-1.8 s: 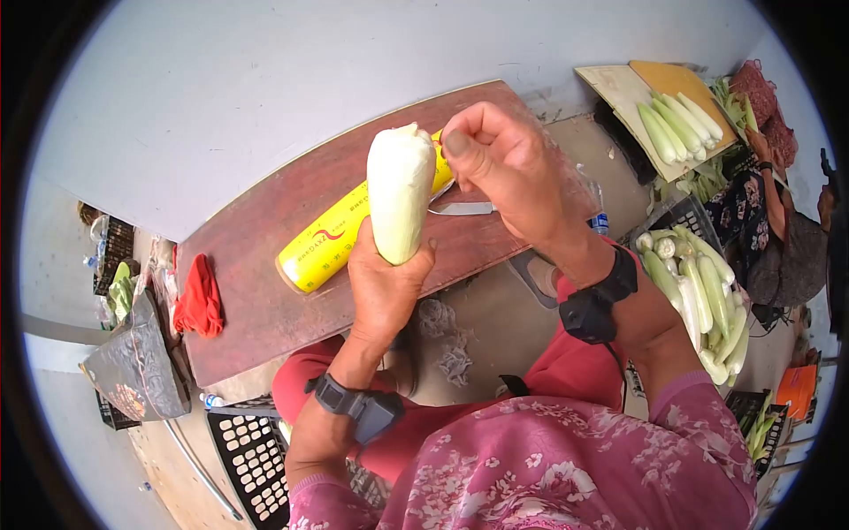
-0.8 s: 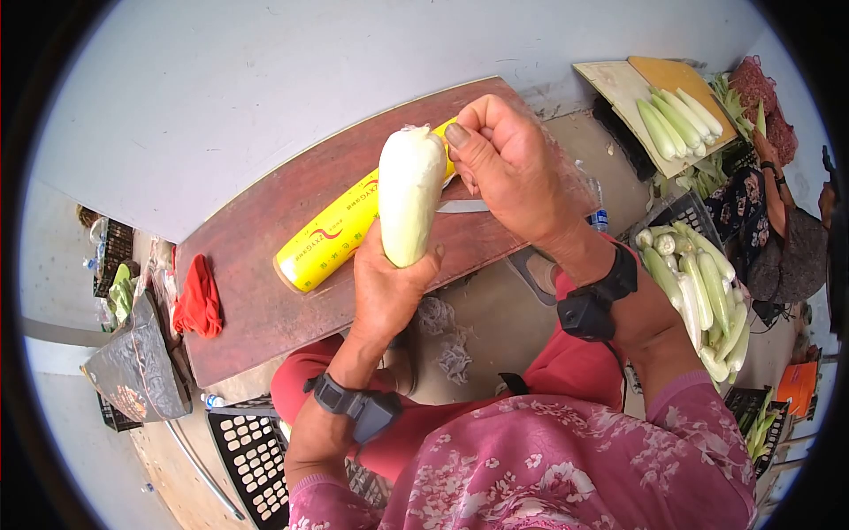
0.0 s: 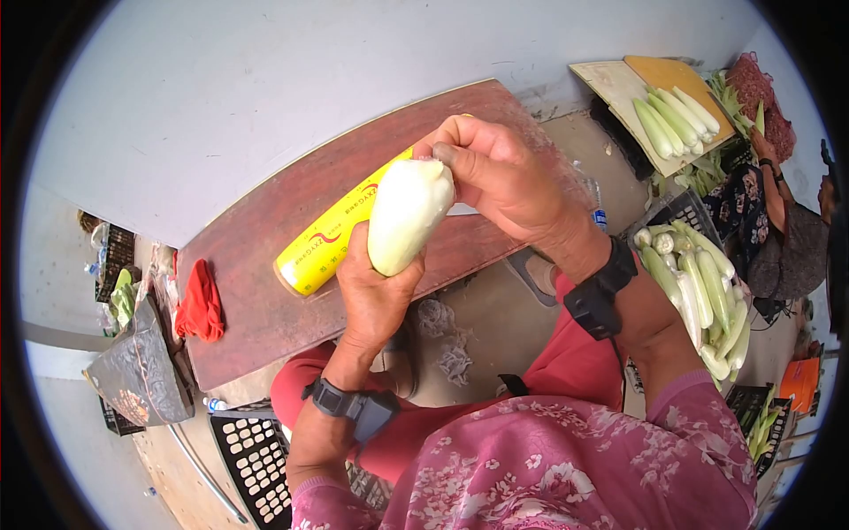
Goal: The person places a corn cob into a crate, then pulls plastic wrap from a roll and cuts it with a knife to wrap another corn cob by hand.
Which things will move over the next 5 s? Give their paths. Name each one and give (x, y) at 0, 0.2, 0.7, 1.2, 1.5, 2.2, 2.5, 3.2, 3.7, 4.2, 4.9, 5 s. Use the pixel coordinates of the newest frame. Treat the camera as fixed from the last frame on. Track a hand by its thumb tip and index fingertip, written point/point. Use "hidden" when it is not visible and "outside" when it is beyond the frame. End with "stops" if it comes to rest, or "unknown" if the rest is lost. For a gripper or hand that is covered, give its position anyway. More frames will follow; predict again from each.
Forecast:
pale green corn cob: (407, 216) (404, 215) (409, 215) (415, 212) (407, 212) (409, 217) (396, 216) (453, 219) (452, 202) (476, 192) (448, 245) (419, 269)
left hand: (420, 247)/(394, 225) (406, 243)/(380, 224) (398, 246)/(376, 223) (415, 243)/(392, 224) (435, 255)/(416, 226) (453, 278)/(445, 253) (439, 291)/(442, 257) (484, 291)/(480, 261) (465, 247)/(446, 238) (414, 230)/(442, 241) (488, 322)/(475, 304) (464, 353)/(450, 338)
right hand: (434, 148)/(428, 161) (433, 155)/(422, 178) (438, 141)/(404, 171) (446, 141)/(411, 153) (469, 114)/(414, 128) (411, 194)/(419, 142) (412, 227)/(427, 123) (434, 147)/(421, 149) (438, 138)/(433, 137) (491, 93)/(462, 99) (429, 165)/(393, 180) (415, 195)/(359, 213)

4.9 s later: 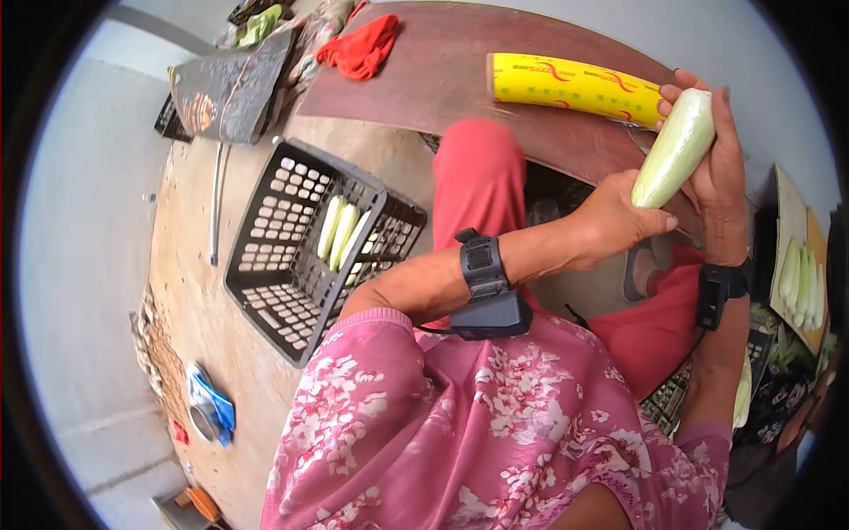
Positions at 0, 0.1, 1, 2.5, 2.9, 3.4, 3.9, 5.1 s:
pale green corn cob: (675, 150) (656, 138) (348, 233) (417, 222) hidden hidden hidden hidden
left hand: (678, 219)/(672, 202) (660, 217)/(650, 200) (341, 264)/(337, 256) (354, 158)/(362, 148) unknown
right hand: (717, 89)/(676, 74) (719, 88)/(657, 62) (669, 118)/(661, 114) (724, 136)/(718, 134) (754, 153)/(749, 150) (748, 158)/(743, 159) (734, 158)/(729, 156) (732, 161)/(727, 157)

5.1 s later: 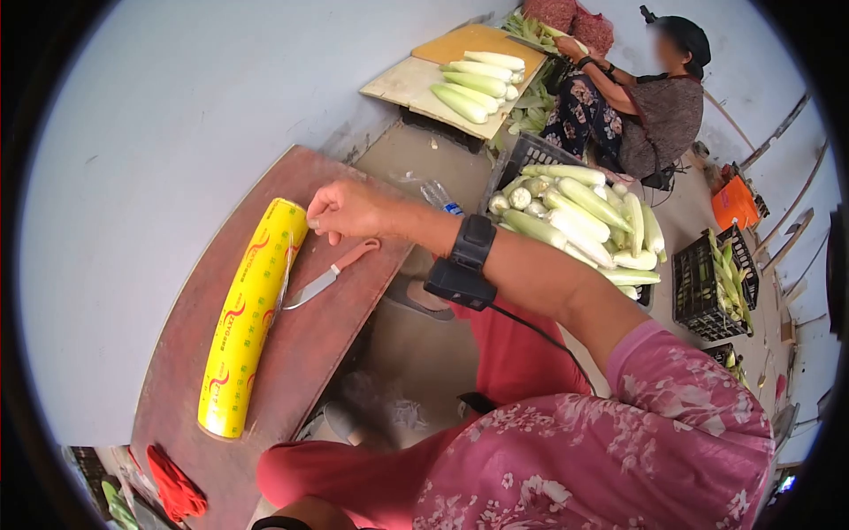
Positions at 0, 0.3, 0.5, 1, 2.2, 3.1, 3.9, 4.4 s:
yellow plastic wrap roll: (248, 313) (248, 313) (248, 313) (246, 313) (247, 314) (235, 314) (225, 323) (224, 321)
right hand: (315, 225)/(313, 223) (306, 238)/(308, 235) (290, 254)/(297, 256) (287, 268)/(298, 272) (297, 285)/(300, 284) (283, 276)/(285, 282) (266, 244)/(263, 240) (275, 245)/(276, 245)

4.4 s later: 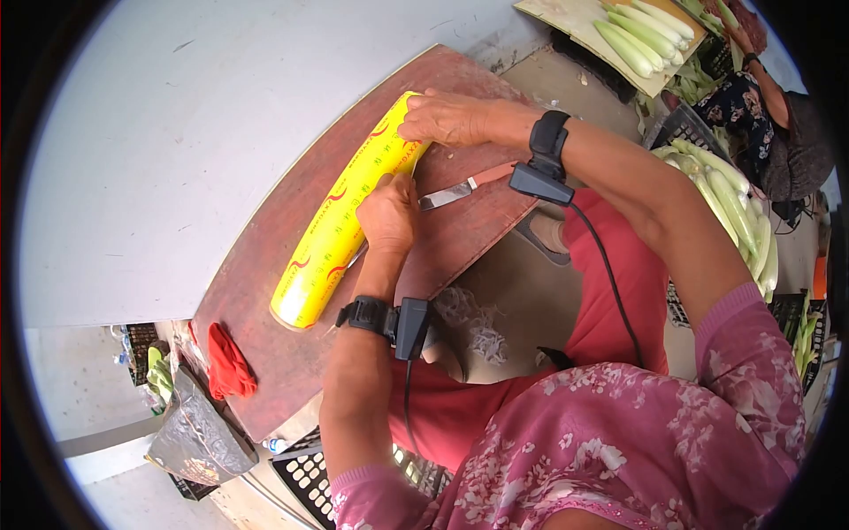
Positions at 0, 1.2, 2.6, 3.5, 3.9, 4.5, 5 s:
yellow plastic wrap roll: (345, 208) (352, 206) (352, 206) (338, 199) (336, 199) (328, 191) (323, 196)
left hand: (411, 183)/(406, 189) (415, 195)/(412, 200) (417, 193)/(410, 201) (390, 183)/(385, 183) (392, 185)/(387, 182) (385, 182)/(380, 177) (390, 187)/(389, 179)
right hand: (422, 140)/(422, 140) (457, 134)/(455, 131) (444, 131)/(447, 130) (453, 140)/(455, 140) (450, 128)/(449, 129) (433, 111)/(434, 112) (434, 110)/(434, 109)

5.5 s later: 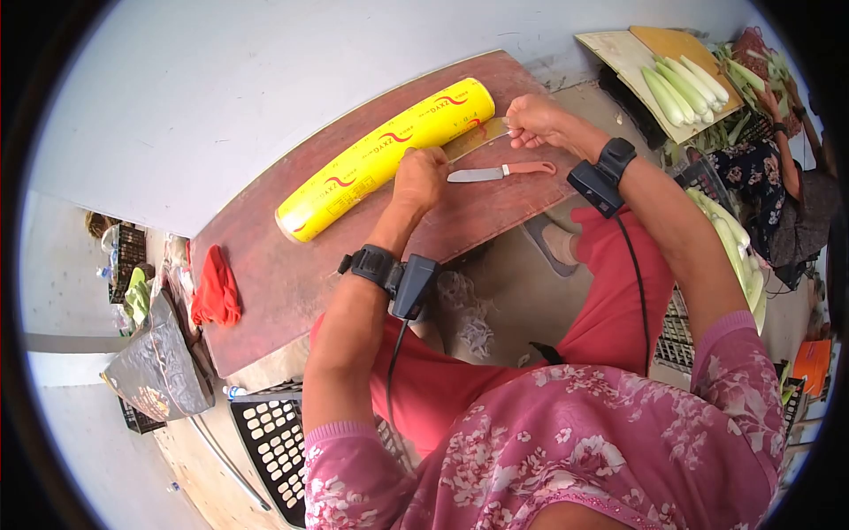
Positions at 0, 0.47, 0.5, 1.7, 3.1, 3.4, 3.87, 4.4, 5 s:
left hand: (449, 168)/(444, 165) (441, 171)/(441, 167) (441, 172)/(441, 168) (461, 222)/(458, 192) (437, 200)/(437, 200) (440, 212)/(441, 206) (434, 205)/(431, 203) (440, 189)/(441, 185) (439, 216)/(444, 216)
right hand: (506, 121)/(507, 124) (510, 142)/(509, 139) (510, 145)/(509, 140) (513, 137)/(476, 100) (515, 143)/(482, 102) stops

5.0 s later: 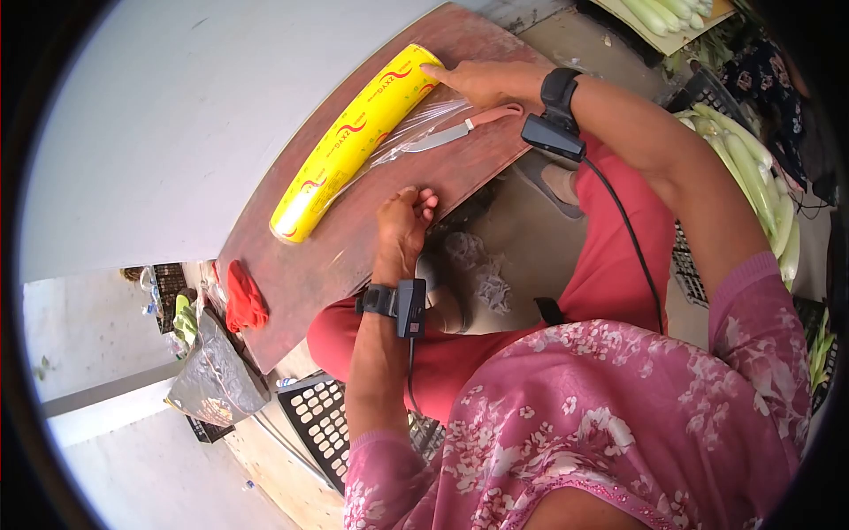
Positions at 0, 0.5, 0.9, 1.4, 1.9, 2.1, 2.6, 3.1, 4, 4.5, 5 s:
left hand: (411, 187)/(416, 186) (397, 151)/(404, 151) (401, 166)/(408, 168) (404, 178)/(405, 176) (397, 152)/(394, 147) (396, 156)/(398, 154) (401, 175)/(407, 172) (393, 169)/(392, 165) (397, 160)/(393, 154) (392, 154)/(393, 156) (388, 152)/(388, 155)

